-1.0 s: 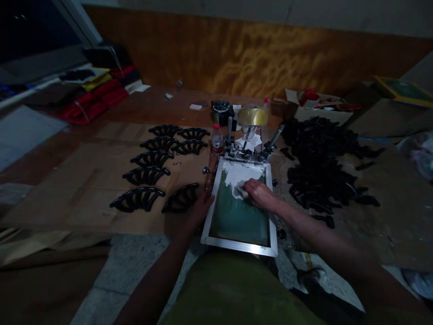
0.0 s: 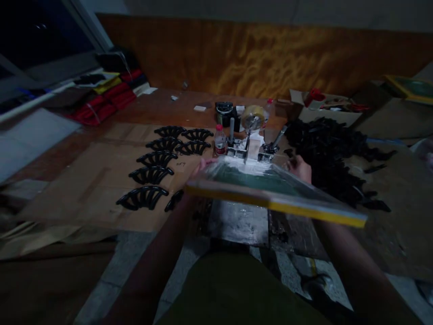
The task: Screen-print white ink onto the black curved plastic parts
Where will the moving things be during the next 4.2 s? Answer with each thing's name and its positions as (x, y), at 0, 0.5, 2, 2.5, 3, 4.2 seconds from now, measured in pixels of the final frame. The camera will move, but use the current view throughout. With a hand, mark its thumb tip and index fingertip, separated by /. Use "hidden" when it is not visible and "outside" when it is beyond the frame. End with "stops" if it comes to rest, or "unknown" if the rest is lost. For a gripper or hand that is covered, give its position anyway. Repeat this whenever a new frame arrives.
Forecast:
aluminium screen-printing frame with green mesh: (251, 191) (265, 164) stops
white paper tissue: hidden hidden (255, 141) (257, 140) (311, 149) (254, 203)
right hand: (282, 163)/(282, 161) (238, 196)/(234, 193) (265, 143)/(265, 142) (270, 138)/(270, 140) (324, 157)/(322, 155) (270, 203)/(279, 185)

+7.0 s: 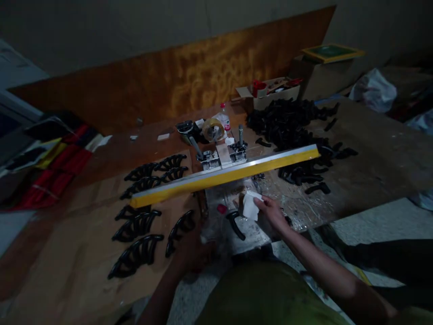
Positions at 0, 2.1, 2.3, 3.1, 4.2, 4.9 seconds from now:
white paper tissue: (252, 205) (254, 229) (271, 232) (264, 211) (245, 214) (232, 222)
clear plastic bottle with red cap: (213, 226) (172, 162) (182, 152) (187, 154) stops
left hand: (213, 240)/(206, 223) (182, 161)/(173, 158) (191, 152)/(184, 149) (215, 216)/(215, 222) (227, 234)/(226, 231) (227, 233)/(226, 232)
right hand: (254, 199)/(252, 202) (251, 218)/(254, 225) (273, 220)/(273, 223) (265, 202)/(264, 202) (250, 220)/(240, 213) (244, 233)/(230, 227)

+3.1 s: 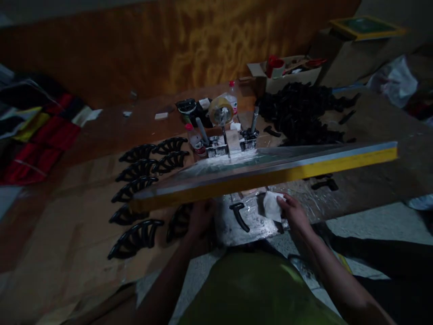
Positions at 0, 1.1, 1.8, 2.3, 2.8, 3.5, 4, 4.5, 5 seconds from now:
black curved plastic part: (239, 217) (233, 217) (232, 218) (236, 217) (244, 223) (252, 223) (260, 219) (247, 218) (252, 212)
white paper tissue: (273, 206) (252, 208) (237, 214) (250, 212) (267, 210) (261, 217) (278, 209) (259, 218) (282, 212)
left hand: (220, 207)/(219, 212) (231, 225)/(230, 222) (232, 224)/(230, 223) (232, 225)/(230, 223) (244, 228)/(241, 223) (256, 228)/(256, 226) (259, 225)/(257, 221) (254, 221)/(251, 216) (250, 218)/(245, 211)
right hand: (275, 197)/(273, 196) (257, 214)/(247, 206) (248, 225)/(235, 218) (255, 226)/(243, 223) (268, 209)/(267, 198) (266, 216)/(266, 217) (276, 209)/(280, 201) (271, 228)/(261, 229) (286, 209)/(281, 204)

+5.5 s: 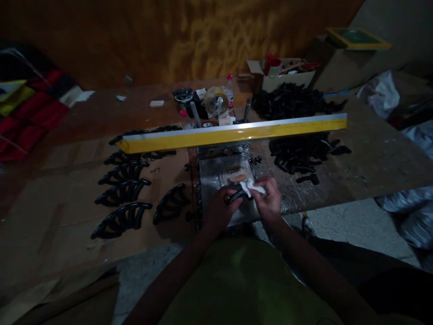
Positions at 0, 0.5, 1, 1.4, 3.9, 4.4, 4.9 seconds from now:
black curved plastic part: (236, 194) (240, 193) (238, 190) (240, 190) hidden (267, 172) (267, 172)
white paper tissue: (251, 188) (264, 180) (267, 186) (277, 177) hidden hidden hidden
bunch of black curved plastic parts: hidden hidden hidden hidden hidden (295, 111) (280, 123)
right hand: (253, 187)/(256, 188) (261, 183)/(264, 183) (264, 187)/(267, 186) (272, 177)/(277, 177) (296, 148)/(292, 148) (290, 102)/(294, 101) (279, 117)/(282, 114)

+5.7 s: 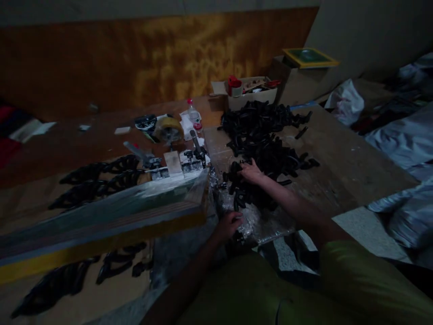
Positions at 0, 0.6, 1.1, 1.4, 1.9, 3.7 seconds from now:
aluminium screen-printing frame with green mesh: (125, 217) (125, 217) (125, 217) (125, 217) (125, 217) (181, 240)
bunch of black curved plastic parts: (241, 177) (246, 190) (244, 191) (244, 191) (244, 191) hidden
black curved plastic part: hidden hidden (236, 217) (222, 219) (219, 225) hidden
left hand: (244, 220)/(244, 216) (237, 227)/(230, 209) (226, 231)/(227, 221) (215, 221)/(220, 228) (212, 229)/(219, 235) (135, 244)/(140, 229)
right hand: (241, 180)/(238, 176) (262, 192)/(260, 185) (274, 206)/(263, 196) (269, 222)/(260, 206) (224, 231)/(230, 226) (186, 186)/(179, 171)

